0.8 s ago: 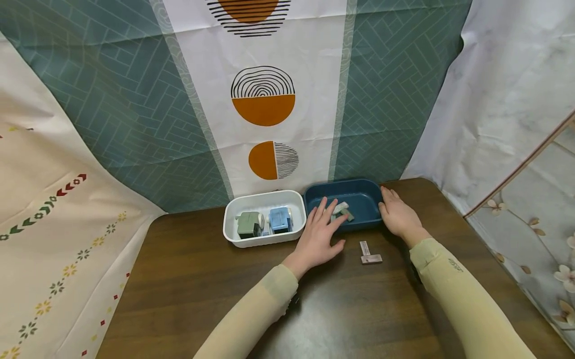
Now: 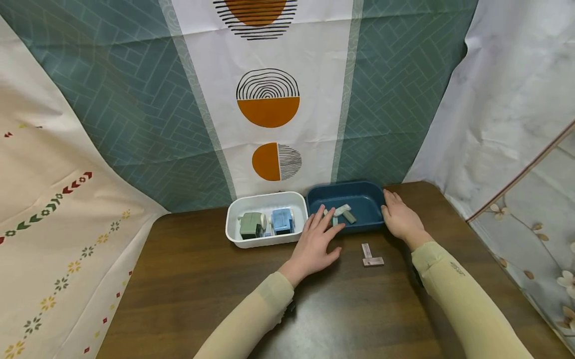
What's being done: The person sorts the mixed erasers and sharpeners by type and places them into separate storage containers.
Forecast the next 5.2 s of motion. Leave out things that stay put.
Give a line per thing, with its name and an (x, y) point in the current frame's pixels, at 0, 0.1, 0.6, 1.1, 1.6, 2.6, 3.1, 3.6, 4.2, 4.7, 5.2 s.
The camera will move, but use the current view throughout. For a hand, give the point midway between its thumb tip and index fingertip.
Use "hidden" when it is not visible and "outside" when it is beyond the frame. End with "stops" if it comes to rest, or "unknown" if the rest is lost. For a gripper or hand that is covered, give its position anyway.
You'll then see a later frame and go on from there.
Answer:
pink rectangular eraser: (373, 261) (373, 261) (373, 261) (373, 261) (373, 261) (373, 261) (373, 261) (373, 261) (372, 262) (368, 259) (360, 252)
left hand: (341, 237) (343, 239) (358, 254) (369, 255) (373, 257) (374, 260) (376, 262) (374, 263) (367, 263) (367, 260) (359, 253)

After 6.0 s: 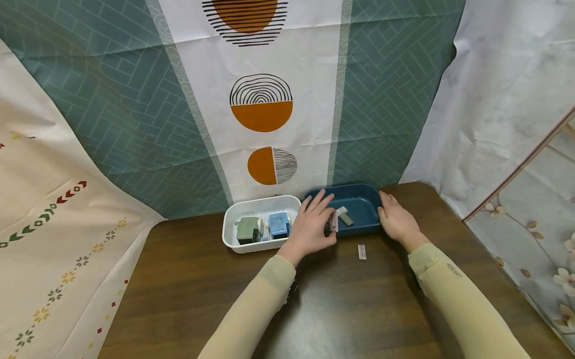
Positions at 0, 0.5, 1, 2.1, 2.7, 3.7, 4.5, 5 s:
pink rectangular eraser: (334, 222) (322, 209) (357, 213) (367, 221) stops
left hand: (332, 223) (320, 210) (353, 207) (358, 232) (365, 251) (361, 256) (359, 255) unknown

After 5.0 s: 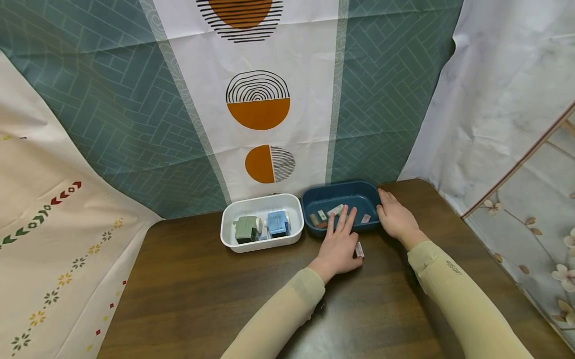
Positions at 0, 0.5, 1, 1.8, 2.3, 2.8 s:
pink rectangular eraser: (361, 249) (361, 248) (356, 238) (338, 213) (353, 210) (361, 218)

